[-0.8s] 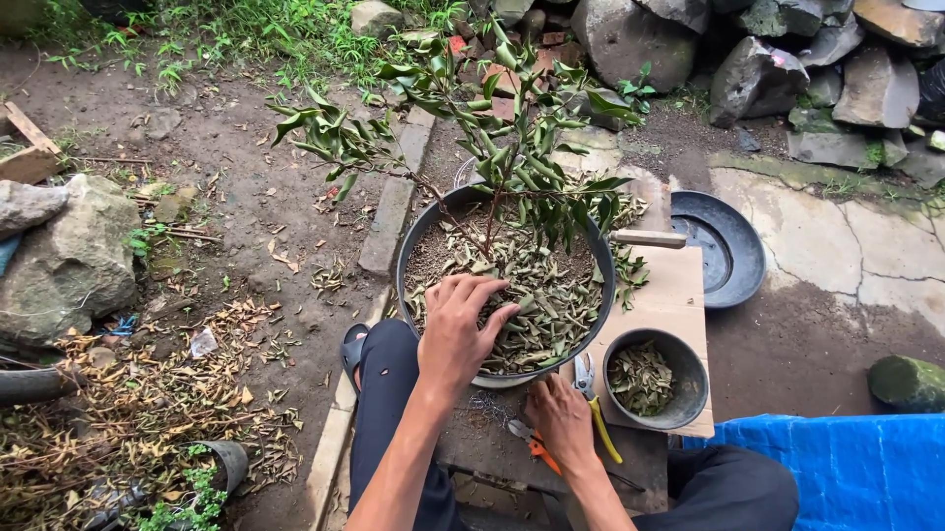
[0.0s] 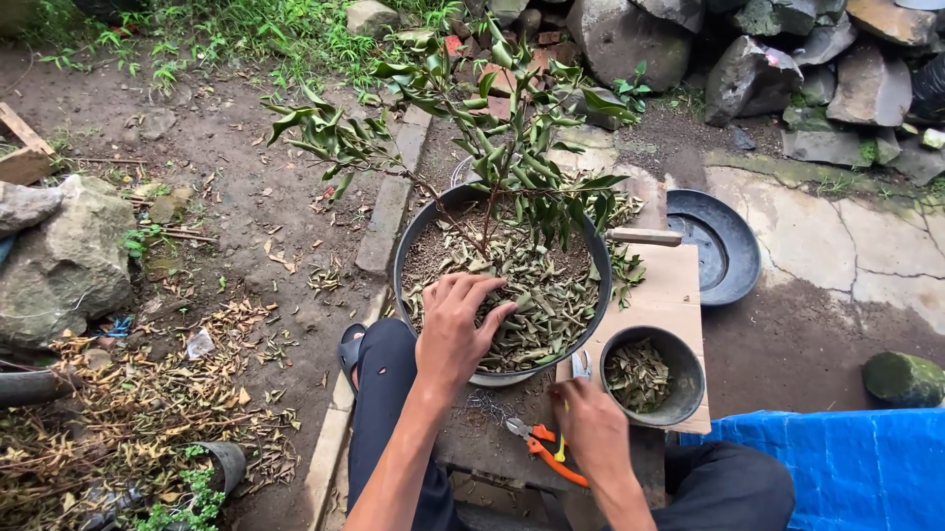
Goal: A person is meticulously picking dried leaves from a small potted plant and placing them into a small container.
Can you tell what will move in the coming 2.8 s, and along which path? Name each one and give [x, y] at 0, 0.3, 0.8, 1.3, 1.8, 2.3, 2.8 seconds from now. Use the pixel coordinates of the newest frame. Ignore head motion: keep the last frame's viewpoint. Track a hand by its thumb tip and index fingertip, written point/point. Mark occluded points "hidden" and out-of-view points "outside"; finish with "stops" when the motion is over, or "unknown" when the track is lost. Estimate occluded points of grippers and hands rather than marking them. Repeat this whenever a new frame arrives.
right hand: [551, 400]/[554, 388] [541, 394]/[543, 397] [529, 393]/[537, 390] [529, 392]/[532, 383] [530, 392]/[534, 387] [523, 393]/[530, 388] [554, 390]/[572, 388]

